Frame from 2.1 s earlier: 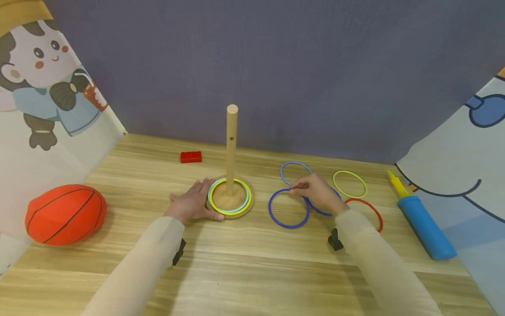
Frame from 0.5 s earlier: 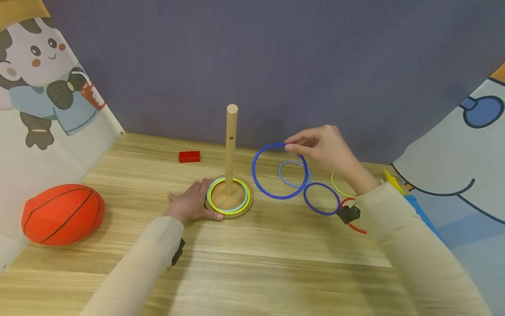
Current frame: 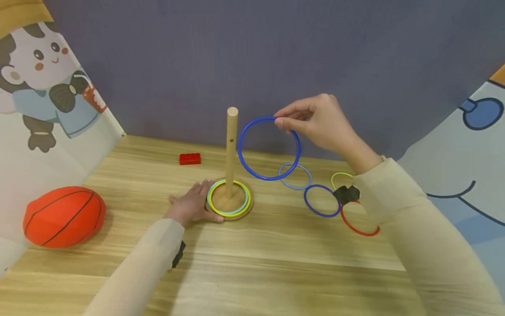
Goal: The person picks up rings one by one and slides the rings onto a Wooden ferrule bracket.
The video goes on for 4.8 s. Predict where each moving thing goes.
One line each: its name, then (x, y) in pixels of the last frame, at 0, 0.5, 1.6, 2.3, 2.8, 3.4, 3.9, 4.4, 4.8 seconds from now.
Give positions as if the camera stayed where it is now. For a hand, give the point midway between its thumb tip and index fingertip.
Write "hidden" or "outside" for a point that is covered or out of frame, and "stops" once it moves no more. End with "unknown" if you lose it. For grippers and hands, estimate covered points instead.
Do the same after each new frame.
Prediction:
dark blue plastic ring: (269, 148) (251, 124) (237, 167) (231, 188) (229, 193) stops
right hand: (279, 120) (263, 96) (249, 148) (243, 173) (242, 178) (242, 183) (253, 182) (270, 180) (290, 182)

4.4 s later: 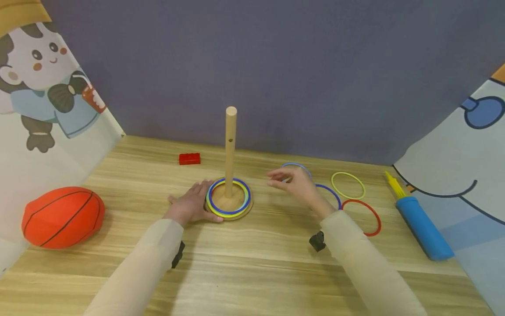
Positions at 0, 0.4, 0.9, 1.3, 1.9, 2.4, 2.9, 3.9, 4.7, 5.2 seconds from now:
red plastic ring: (361, 218) (361, 218) (361, 218) (361, 218) (361, 218) (361, 218) (362, 217) (363, 223) (362, 211) (350, 197)
right hand: (270, 180) (290, 182) (319, 185) (344, 190) (364, 198) (370, 202) (368, 205) (367, 208) (372, 197) (363, 180)

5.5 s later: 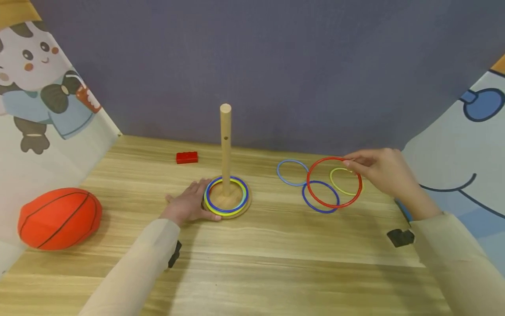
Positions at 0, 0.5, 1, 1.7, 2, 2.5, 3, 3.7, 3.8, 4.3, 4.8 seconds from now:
red plastic ring: (335, 183) (302, 168) (275, 145) (241, 119) (239, 126) (233, 158) (230, 182) (229, 192) stops
right hand: (348, 164) (314, 145) (288, 118) (257, 95) (255, 107) (247, 142) (243, 166) (240, 178) (240, 179) (240, 183) (245, 181)

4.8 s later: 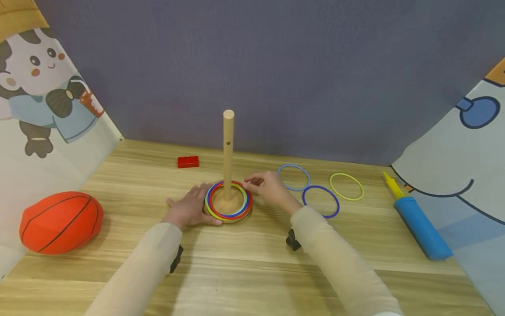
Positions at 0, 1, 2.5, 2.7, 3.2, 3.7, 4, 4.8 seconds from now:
dark blue plastic ring: (320, 202) (320, 202) (321, 202) (321, 202) (326, 209) (323, 209) (321, 208) (311, 193)
right hand: (246, 185) (300, 182) (336, 197) (335, 198) (335, 197) (333, 195) (334, 194) (324, 175)

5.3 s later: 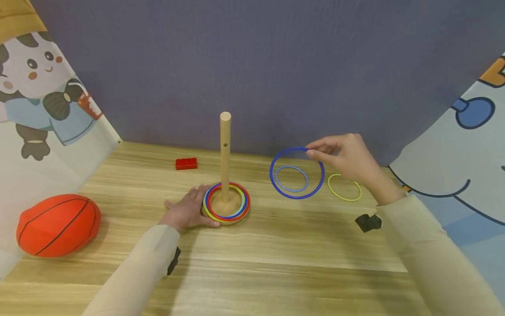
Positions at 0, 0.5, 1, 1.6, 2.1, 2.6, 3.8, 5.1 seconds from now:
dark blue plastic ring: (297, 173) (276, 144) (246, 119) (234, 148) (234, 172) (230, 191) (233, 199) (236, 202)
right hand: (310, 152) (292, 118) (267, 96) (250, 133) (249, 158) (245, 177) (243, 183) (298, 180)

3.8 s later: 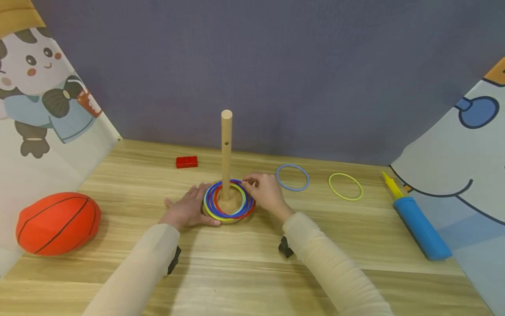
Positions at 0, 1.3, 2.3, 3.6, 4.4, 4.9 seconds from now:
yellow plastic ring: (346, 187) (346, 187) (346, 187) (347, 186) (345, 197) (343, 203)
right hand: (244, 182) (299, 179) (355, 177) (364, 188) (361, 191) (354, 191)

